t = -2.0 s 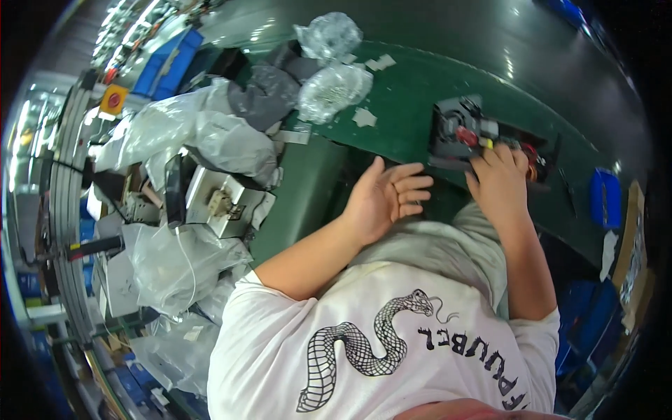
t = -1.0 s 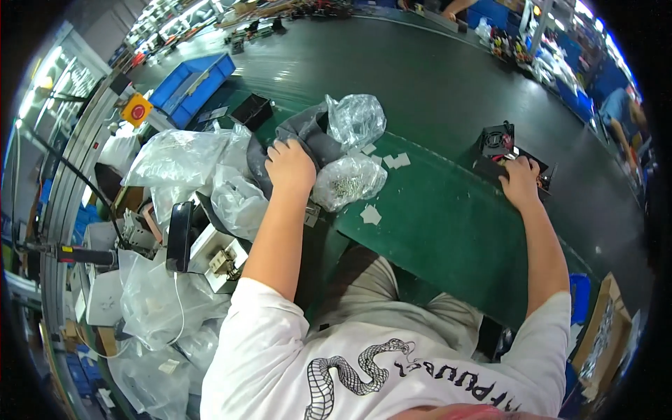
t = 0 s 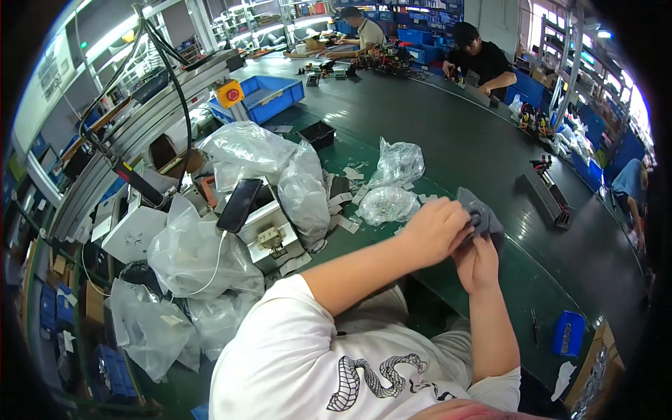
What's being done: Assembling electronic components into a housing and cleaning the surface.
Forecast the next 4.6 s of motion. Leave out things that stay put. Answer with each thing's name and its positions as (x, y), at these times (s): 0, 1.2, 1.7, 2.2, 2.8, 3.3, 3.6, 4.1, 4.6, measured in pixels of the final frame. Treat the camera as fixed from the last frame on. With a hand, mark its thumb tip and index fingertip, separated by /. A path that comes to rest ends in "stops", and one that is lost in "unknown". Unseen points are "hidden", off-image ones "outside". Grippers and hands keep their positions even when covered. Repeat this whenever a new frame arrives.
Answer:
gray cloth: (478, 220) (452, 269) (441, 271) (440, 286) (342, 154) (337, 169) stops
left hand: (464, 230)/(462, 216) (447, 250)/(458, 247) (439, 255)/(452, 258) (444, 262)/(450, 244) (353, 174)/(345, 147) (403, 240)/(407, 217) (405, 236)/(407, 222) stops
right hand: (470, 234)/(468, 211) (456, 269)/(465, 256) (429, 288)/(446, 259) (440, 281)/(458, 268) (464, 285)/(468, 277) (563, 301)/(564, 298) (563, 328)/(561, 325) (566, 330)/(569, 328) (573, 320)/(575, 319)

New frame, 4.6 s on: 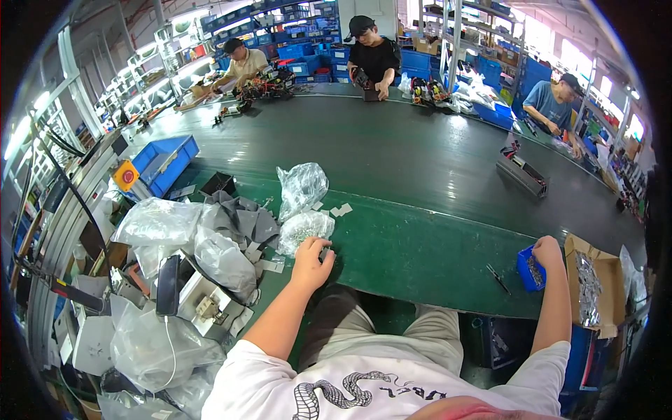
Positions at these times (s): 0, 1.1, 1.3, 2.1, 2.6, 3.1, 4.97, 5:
open black inverter housing with circuit board: (366, 85) (366, 85) (366, 85) (366, 85) (366, 85) (375, 148) (404, 271) (404, 273)
small metal screws: hidden (388, 252) (388, 254) (386, 252) (398, 243) (396, 251) (435, 271) (436, 271)
left hand: (330, 254)/(327, 244) (386, 253)/(382, 253) (383, 257)/(382, 254) (382, 256)/(381, 253) (305, 135)/(313, 148) (377, 170)/(375, 154) (377, 308)/(370, 247) (381, 307)/(375, 245)
right hand: (536, 252)/(538, 250) (392, 255)/(390, 254) (391, 259)/(389, 258) (393, 254)/(389, 254) (401, 246)/(398, 246) (400, 252)/(397, 251) (437, 274)/(433, 267) (439, 274)/(434, 267)

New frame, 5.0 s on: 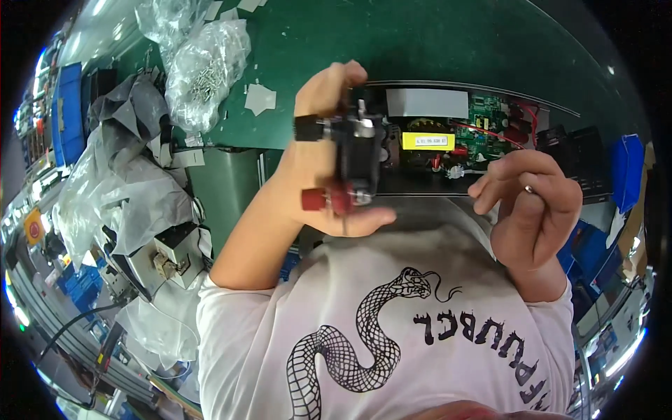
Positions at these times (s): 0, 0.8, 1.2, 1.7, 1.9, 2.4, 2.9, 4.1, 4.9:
open black inverter housing with circuit board: (446, 139) (479, 141) (493, 152) (485, 153) (475, 151) (477, 166) (470, 164) (517, 182) (472, 169)
small metal screws: (528, 189) (447, 181) (448, 226) (465, 206) (509, 190) (510, 181) (510, 174) hidden hidden
left hand: (392, 210)/(360, 69) (416, 191)/(417, 53) (436, 198)/(454, 71) (426, 199)/(434, 65) (419, 217)/(441, 70) (445, 214)/(468, 113) (443, 216)/(467, 104) (492, 112)/(476, 91) (492, 114)/(483, 99)
right hand: (531, 200)/(527, 173) (459, 185)/(464, 176) (455, 229)/(468, 218) (473, 214)/(487, 205) (511, 194)/(522, 187) (512, 184)/(522, 175) (513, 180)/(522, 171) (466, 213)/(477, 217) (472, 225)/(484, 235)

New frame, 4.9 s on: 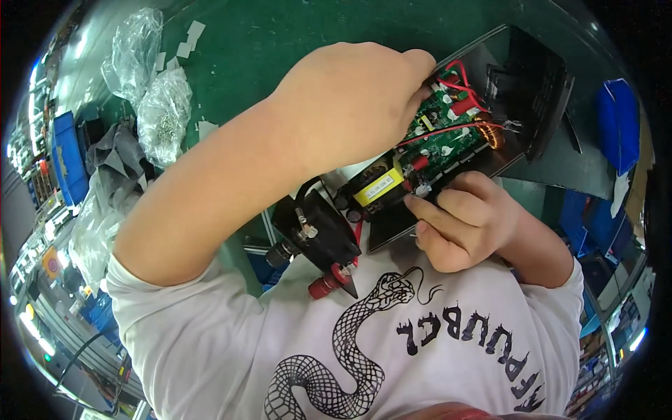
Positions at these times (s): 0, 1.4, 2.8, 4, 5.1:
open black inverter housing with circuit board: (420, 157) (427, 136) (435, 113) stops
left hand: (418, 94)/(405, 79) (382, 146)/(382, 118) (368, 197)/(404, 132) (374, 189)/(425, 118) (376, 191)/(408, 135)
right hand: (422, 220)/(430, 232) (470, 195)/(478, 187) (499, 195)/(504, 189) (495, 197)/(502, 195) (492, 201)/(501, 195)

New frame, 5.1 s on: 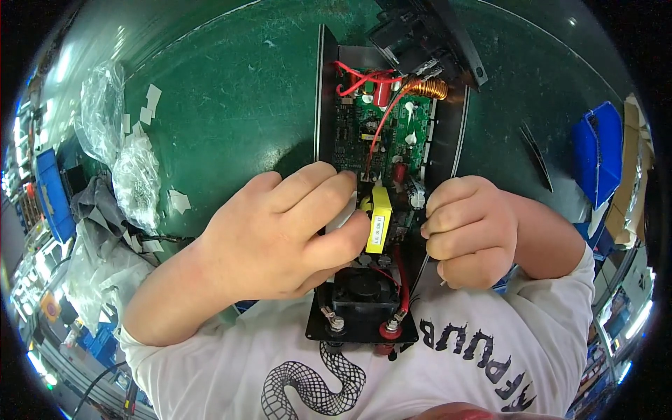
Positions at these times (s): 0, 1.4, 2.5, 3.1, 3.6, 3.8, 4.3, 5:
open black inverter housing with circuit board: (386, 176) (310, 196) (325, 194) stops
small metal screws: (443, 282) (357, 307) (395, 261) hidden hidden hidden hidden hidden
left hand: (332, 260)/(354, 218) (334, 315)/(335, 312) (326, 276)/(341, 263) (323, 267)/(334, 259) (324, 269)/(334, 260) (333, 267)/(339, 261) (345, 250)/(348, 249) (341, 251)/(344, 250)
right hand: (440, 271)/(447, 268) (365, 311)/(362, 303) (406, 257)/(405, 246) (403, 237)/(395, 227) (403, 236)/(399, 234) (402, 233)/(399, 236) stops

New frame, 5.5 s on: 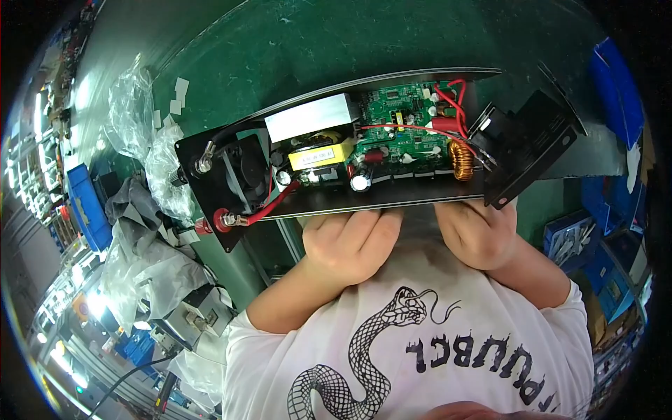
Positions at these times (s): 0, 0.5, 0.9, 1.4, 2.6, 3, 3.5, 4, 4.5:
open black inverter housing with circuit board: (357, 145) (355, 141) (354, 149) (357, 149) (360, 163) (353, 163) (350, 168) (352, 153) (317, 174)
left hand: (380, 217)/(391, 200) (373, 201)/(388, 182) (382, 180)/(389, 173) (395, 186)/(392, 199) (376, 207)/(379, 200) (375, 210)/(382, 205) (378, 202)/(385, 193) (399, 184)/(399, 179) (339, 275)/(337, 259)
right hand: (445, 203)/(438, 197) (436, 193)/(428, 183) (431, 176)/(427, 167) (433, 168)/(435, 164) (442, 196)/(453, 182) (449, 199)/(457, 189) (442, 191)/(436, 183) (446, 177)/(441, 175) (481, 196)/(470, 183)

